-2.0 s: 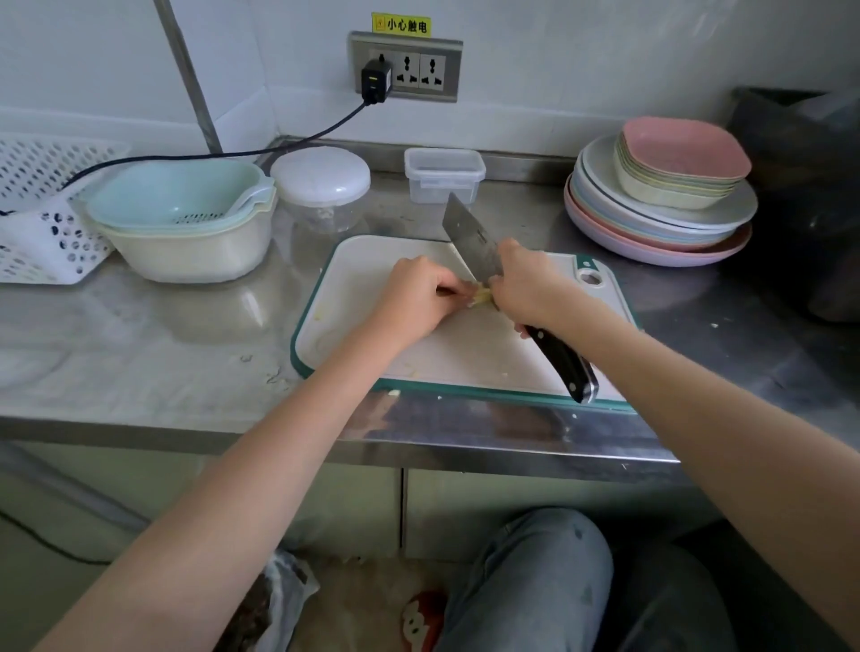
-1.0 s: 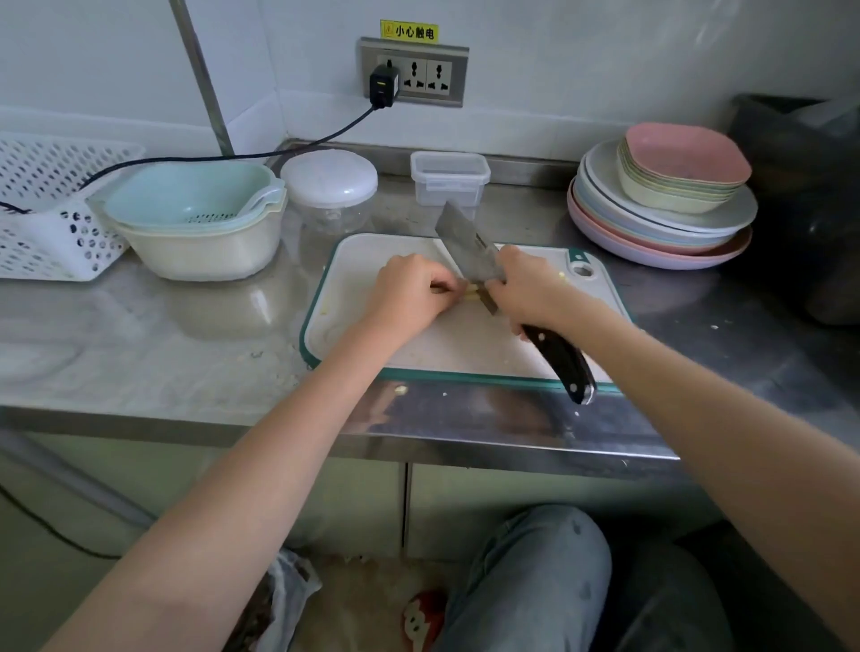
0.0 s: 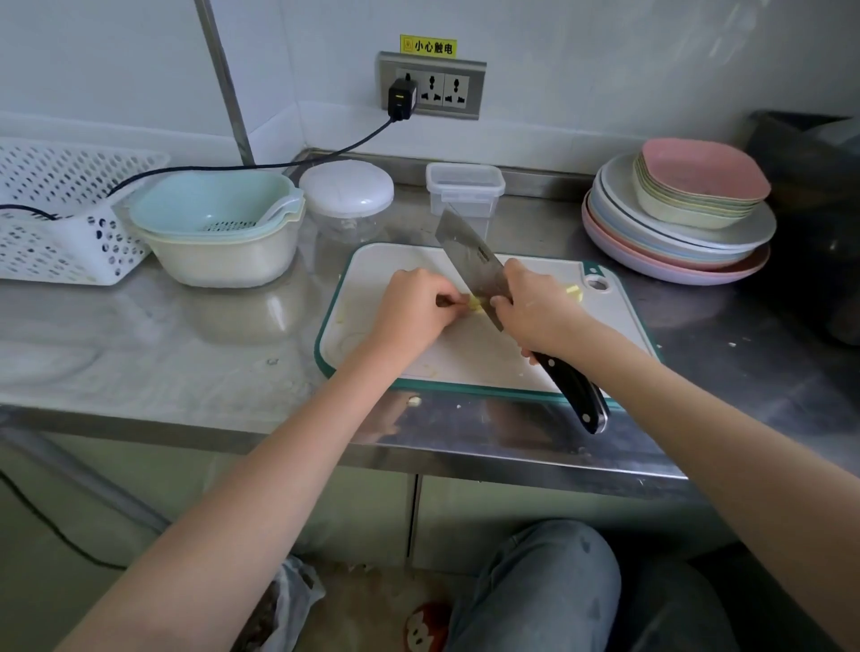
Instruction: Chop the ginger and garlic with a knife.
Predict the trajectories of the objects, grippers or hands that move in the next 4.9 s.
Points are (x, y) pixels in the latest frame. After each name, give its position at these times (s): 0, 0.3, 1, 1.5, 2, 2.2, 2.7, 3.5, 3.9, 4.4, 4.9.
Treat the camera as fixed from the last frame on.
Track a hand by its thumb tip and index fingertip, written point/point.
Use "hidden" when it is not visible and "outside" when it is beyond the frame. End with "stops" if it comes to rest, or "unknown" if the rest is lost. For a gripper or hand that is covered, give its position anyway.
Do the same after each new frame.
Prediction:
cleaver with black handle: (511, 302) (495, 302) (498, 304) (530, 306) (486, 311) (479, 314) (490, 311) (680, 334) (684, 365) (702, 381) (702, 381)
yellow ginger pieces: (474, 304) (473, 303) (462, 306) (472, 302) (453, 306) (450, 306) (450, 305) (484, 307) stops
left hand: (464, 304)/(463, 299) (463, 306)/(464, 299) (449, 309)/(448, 305) (451, 310)/(446, 290) (443, 307)/(442, 302) (444, 302)/(443, 299) (437, 302)/(442, 310) (450, 305)/(424, 286) (450, 319)/(435, 294) (396, 289)/(397, 257) (318, 232)/(338, 219)
right hand: (497, 291)/(508, 293) (493, 295)/(493, 288) (489, 292)/(496, 293) (515, 289)/(517, 290) (481, 308)/(483, 300) (478, 305)/(472, 297) (480, 303)/(474, 297) (669, 308)/(677, 349) (676, 327)/(685, 356) (544, 262)/(559, 282) (312, 201)/(363, 149)

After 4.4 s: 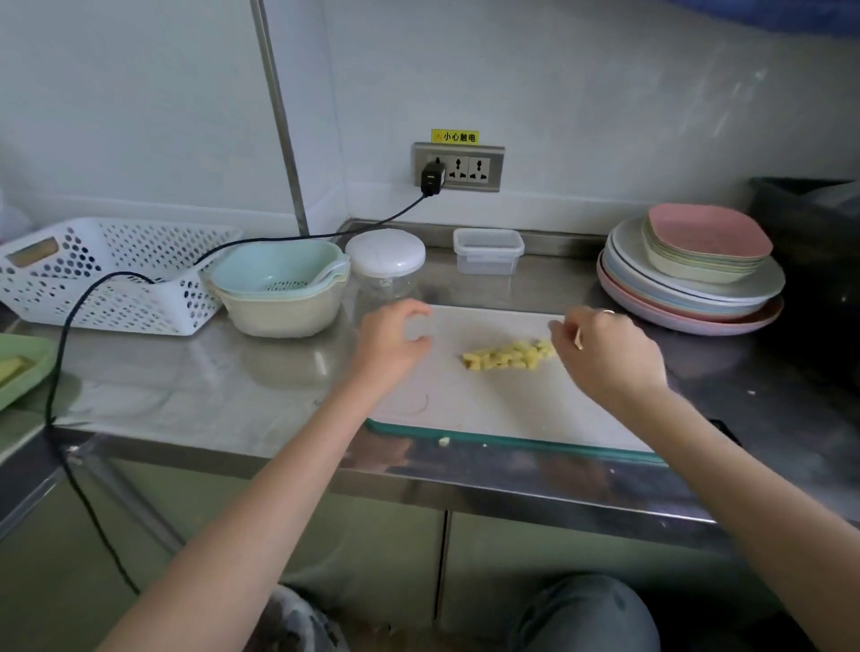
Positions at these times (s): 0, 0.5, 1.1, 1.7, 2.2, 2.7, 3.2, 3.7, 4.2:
clear chopper bowl with blades: (387, 284) (385, 278) (391, 261) (395, 310) (407, 321) (539, 327) hidden hidden outside
white chopper lid with pull cord: (386, 253) (379, 250) (433, 253) (474, 288) (462, 300) stops
left hand: (427, 339)/(427, 311) (361, 291)/(378, 279) (376, 225)/(396, 239) (338, 277)/(381, 302) (366, 284)/(413, 305) (551, 311)/(530, 298) unknown
right hand: (558, 315)/(573, 332) (356, 264)/(399, 221) (398, 212)/(394, 243) (451, 304)/(480, 265) (411, 314)/(408, 256) (522, 318)/(547, 273) unknown

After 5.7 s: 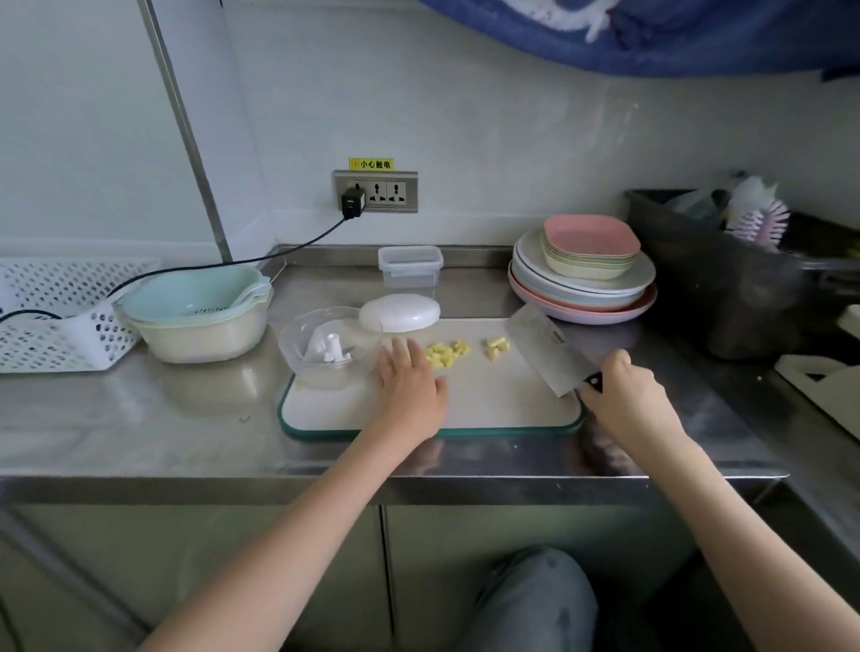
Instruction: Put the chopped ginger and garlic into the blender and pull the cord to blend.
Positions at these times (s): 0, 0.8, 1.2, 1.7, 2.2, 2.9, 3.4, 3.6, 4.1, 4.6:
cleaver with black handle: (585, 378) (503, 391) (466, 320) (411, 326) (536, 372) (471, 409) (456, 329) (393, 337) (497, 354) (531, 376)
yellow ginger pieces: (445, 354) (460, 348) (417, 275) (310, 364) stops
pale garlic pieces: (496, 347) (466, 349) (426, 276) hidden hidden hidden hidden hidden hidden hidden
left hand: (438, 370)/(406, 336) (463, 345)/(454, 323) (423, 276)/(415, 249) (321, 287)/(326, 323) (434, 356)/(441, 355) (431, 372)/(423, 339) (404, 292)/(408, 255) (348, 302)/(353, 313) (417, 361)/(427, 348) (415, 377)/(427, 384)
right hand: (582, 383)/(609, 382) (497, 395)/(498, 397) (463, 331)/(462, 324) (414, 334)/(411, 327) (532, 380)/(522, 367) (469, 411)/(467, 412) (449, 331)/(443, 327) (392, 338)/(388, 332) (494, 352)/(501, 332) (529, 377)/(524, 370)

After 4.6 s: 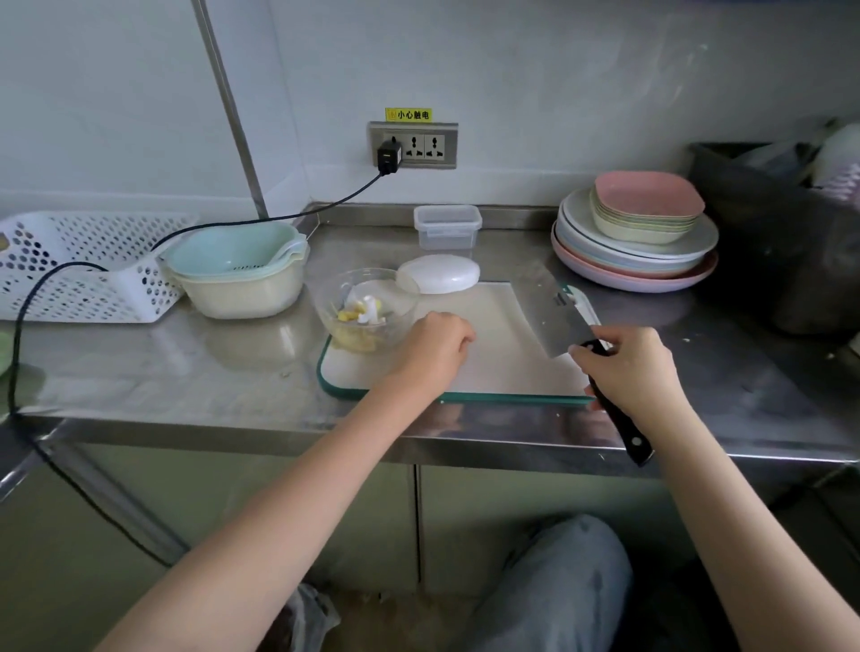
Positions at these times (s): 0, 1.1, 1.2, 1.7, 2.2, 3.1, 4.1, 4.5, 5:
clear chopper bowl with blades: (363, 312) (363, 312) (363, 312) (379, 293) (399, 313) (404, 327) (417, 329) (417, 329) (424, 325)
white chopper lid with pull cord: (438, 273) (438, 273) (423, 269) (449, 275) (395, 274) (399, 291) (411, 285) (415, 296) (428, 293)
yellow ginger pieces: (355, 324) (355, 324) (355, 324) (361, 299) hidden hidden (416, 338) stops
left hand: (452, 341)/(465, 348) (362, 286)/(345, 271) (382, 335)/(338, 269) (409, 348)/(337, 246) (429, 344)/(385, 280) (434, 345)/(398, 279) (383, 273)/(378, 271) (466, 249)/(468, 263) (477, 272)/(456, 267)
right hand: (576, 344)/(570, 337) (414, 268)/(435, 230) (400, 260)/(428, 231) (418, 297)/(435, 253) (396, 318)/(377, 254) (372, 307)/(395, 263) (446, 303)/(425, 309) (440, 324)/(447, 312) (530, 325)/(587, 341)

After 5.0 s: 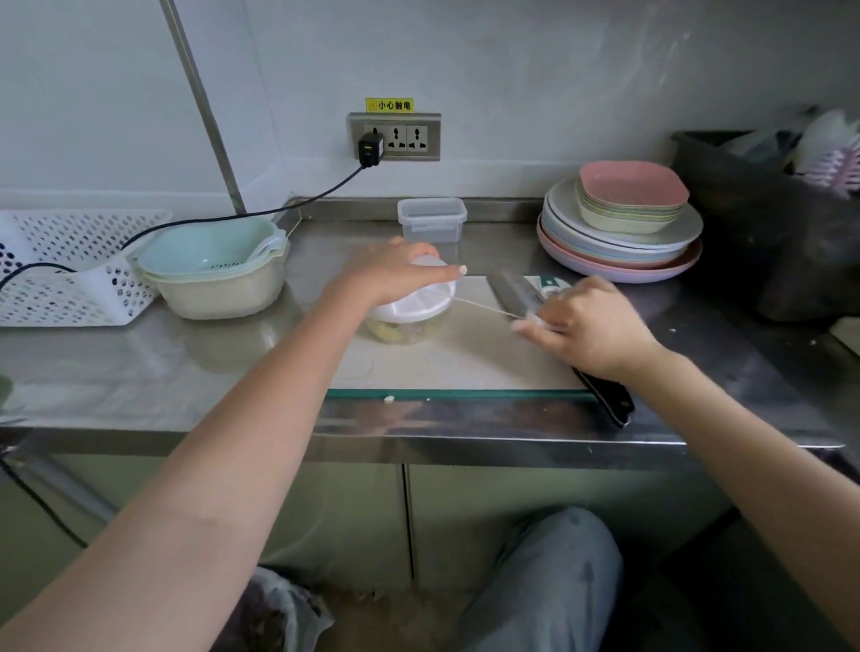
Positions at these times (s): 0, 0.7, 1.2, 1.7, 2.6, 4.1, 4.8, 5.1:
clear chopper bowl with blades: (408, 321) (413, 322) (417, 321) (417, 322) (422, 322) stops
white chopper lid with pull cord: (410, 288) (414, 290) (418, 289) (419, 290) (424, 290) stops
yellow ginger pieces: (400, 331) (402, 330) (417, 327) (418, 328) (419, 328) stops
left hand: (461, 266)/(441, 261) (465, 271)/(445, 257) (469, 273)/(450, 258) (470, 271)/(451, 256) (478, 273)/(459, 258) (475, 265)/(460, 263) stops
right hand: (516, 319)/(574, 333) (479, 297)/(516, 318) (544, 303)/(566, 330) (573, 289)/(585, 315) (504, 273)/(509, 301) (559, 282)/(575, 320) (528, 288)/(545, 318) (480, 285)/(493, 321)

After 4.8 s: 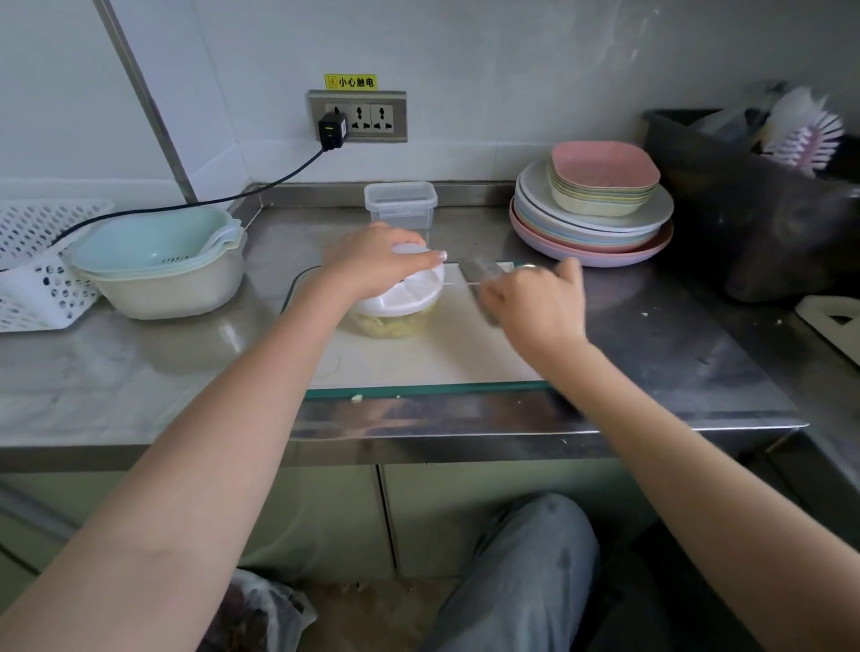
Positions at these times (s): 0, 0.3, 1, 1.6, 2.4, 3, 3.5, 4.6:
clear chopper bowl with blades: (395, 316) (392, 319) (398, 316) (401, 317) (407, 319) stops
white chopper lid with pull cord: (396, 282) (395, 284) (400, 281) (402, 283) (407, 283) (408, 284) (411, 283) (416, 283)
yellow ginger pieces: (394, 324) (391, 325) (398, 323) (399, 325) (406, 326) stops
left hand: (444, 252)/(427, 253) (449, 253)/(431, 253) (451, 251)/(431, 248) (452, 254)/(433, 250) (460, 255)/(439, 253) (460, 255)/(440, 256) (463, 258)/(442, 255) (471, 256)/(449, 253)
right hand: (499, 275)/(517, 307) (449, 275)/(463, 312) (460, 265)/(485, 305) (522, 249)/(526, 288) (484, 263)/(496, 297) (558, 272)/(560, 302) (513, 268)/(521, 300) (582, 251)/(584, 279)

